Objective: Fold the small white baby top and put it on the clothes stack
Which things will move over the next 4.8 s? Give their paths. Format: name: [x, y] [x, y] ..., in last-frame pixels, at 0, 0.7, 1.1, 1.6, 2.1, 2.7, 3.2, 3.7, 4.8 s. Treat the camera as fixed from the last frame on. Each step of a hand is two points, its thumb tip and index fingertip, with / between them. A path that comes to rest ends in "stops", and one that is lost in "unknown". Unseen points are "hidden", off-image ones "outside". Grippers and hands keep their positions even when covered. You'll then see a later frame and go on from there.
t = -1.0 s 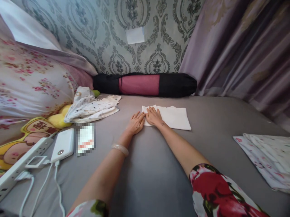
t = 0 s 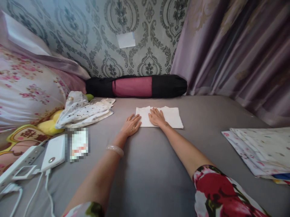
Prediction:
small white baby top: [159, 117] [157, 117] [158, 117] [157, 117] [157, 117] [156, 117] [157, 118] [157, 117] [160, 132]
left hand: [140, 123]/[141, 117] [140, 123]/[141, 117] [140, 123]/[141, 117] [141, 123]/[141, 117] [141, 123]/[141, 117] [145, 110]/[144, 110] unknown
right hand: [149, 114]/[150, 110] [157, 114]/[159, 110] [164, 114]/[169, 110] [168, 113]/[170, 110] [164, 111]/[164, 108] [168, 110]/[168, 107] [172, 111]/[169, 109] [176, 109]/[171, 108] [190, 140]/[178, 135]

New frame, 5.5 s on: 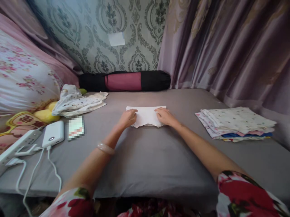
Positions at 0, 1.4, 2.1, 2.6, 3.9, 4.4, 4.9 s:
left hand: [135, 115]/[138, 111] [135, 111]/[132, 109] [146, 112]/[147, 109] [145, 114]/[144, 112] [145, 115]/[141, 111] [144, 114]/[139, 110] [144, 114]/[139, 110]
right hand: [158, 114]/[154, 111] [158, 111]/[163, 107] [149, 113]/[147, 108] [148, 113]/[148, 110] [148, 114]/[149, 109] [150, 114]/[153, 109] [151, 113]/[153, 108]

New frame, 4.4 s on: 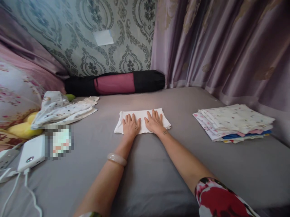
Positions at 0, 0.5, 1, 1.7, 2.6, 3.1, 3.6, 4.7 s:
left hand: [139, 119]/[133, 114] [138, 119]/[133, 115] [133, 119]/[127, 117] [120, 122]/[118, 123] [118, 122]/[119, 122] [115, 121]/[118, 121] [113, 121]/[114, 121] [110, 122]/[112, 121]
right hand: [145, 118]/[148, 112] [146, 117]/[149, 111] [151, 115]/[155, 111] [155, 114]/[158, 110] [138, 117]/[140, 112] [132, 118]/[135, 113] [124, 120]/[126, 113] [118, 119]/[120, 113]

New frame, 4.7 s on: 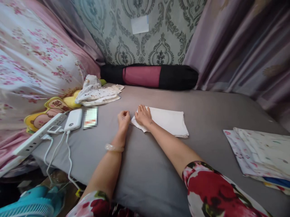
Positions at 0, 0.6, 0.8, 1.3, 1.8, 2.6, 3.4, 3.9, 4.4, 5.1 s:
small white baby top: [161, 121] [159, 121] [159, 121] [157, 120] [158, 120] [158, 120] [157, 120] [157, 120] [157, 121] [174, 121]
left hand: [128, 112]/[130, 112] [129, 112]/[131, 112] [130, 112]/[131, 112] [148, 119]/[148, 113] [150, 124]/[151, 117] [153, 127]/[151, 116] [146, 120]/[146, 115] [135, 113]/[134, 115] [140, 114]/[136, 115] [160, 106]/[155, 109]
right hand: [135, 112]/[138, 106] [131, 116]/[135, 111] [132, 115]/[134, 110] [152, 120]/[153, 112] [153, 120]/[153, 113] [161, 119]/[164, 113] [169, 121]/[173, 115] [184, 119]/[183, 123] [179, 119]/[180, 123] [203, 120]/[202, 124]

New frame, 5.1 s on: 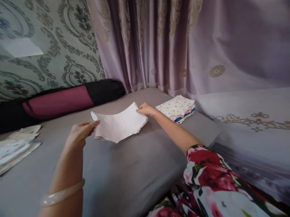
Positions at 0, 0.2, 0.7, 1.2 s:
small white baby top: [120, 125] [135, 116] [169, 99] [178, 98]
left hand: [100, 121]/[96, 126] [117, 113]/[115, 117] [155, 97]/[153, 101] [166, 99]/[165, 102]
right hand: [138, 112]/[139, 115] [153, 102]/[153, 104] [181, 88]/[181, 87] [187, 84]/[189, 82]

